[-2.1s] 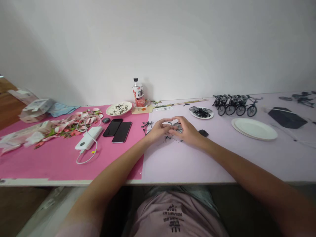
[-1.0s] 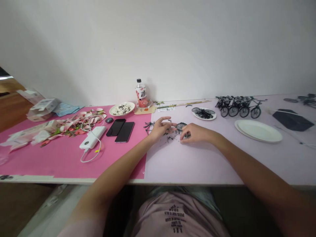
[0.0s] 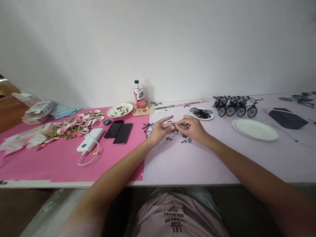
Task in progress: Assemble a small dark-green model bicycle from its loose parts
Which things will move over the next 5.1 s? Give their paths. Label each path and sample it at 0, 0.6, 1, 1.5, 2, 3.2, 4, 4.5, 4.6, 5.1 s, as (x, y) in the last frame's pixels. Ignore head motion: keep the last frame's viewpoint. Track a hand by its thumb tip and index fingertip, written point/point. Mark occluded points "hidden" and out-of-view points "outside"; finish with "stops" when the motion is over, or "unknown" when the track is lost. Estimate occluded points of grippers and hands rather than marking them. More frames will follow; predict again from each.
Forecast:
small thin screwdriver: (168, 123) (170, 123) (171, 123) (175, 123) (170, 123) (169, 123) stops
right hand: (177, 126)/(176, 127) (176, 125)/(176, 125) (176, 126)/(176, 126) (176, 127)/(182, 125) (184, 116)/(182, 120) (177, 125)/(177, 126) stops

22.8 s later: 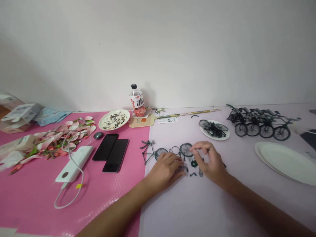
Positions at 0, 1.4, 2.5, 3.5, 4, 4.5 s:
small thin screwdriver: hidden (210, 148) (210, 147) (196, 149) stops
left hand: (186, 174)/(185, 165) (184, 169)/(183, 167) (180, 159)/(180, 161) (181, 160)/(183, 159) (180, 161)/(183, 158) (185, 162)/(182, 154)
right hand: (195, 151)/(203, 155) (199, 145)/(210, 149) (198, 148)/(208, 151) (183, 160)/(196, 157) stops

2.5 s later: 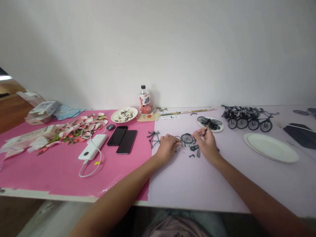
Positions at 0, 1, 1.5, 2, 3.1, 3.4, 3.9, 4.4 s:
small thin screwdriver: (205, 132) (194, 133) (194, 134) (195, 133) (193, 137) (195, 136) stops
right hand: (195, 133)/(203, 135) (183, 143)/(194, 141) (184, 142)/(195, 140) (183, 142)/(194, 140) (179, 146)/(183, 138) (181, 146)/(193, 142) stops

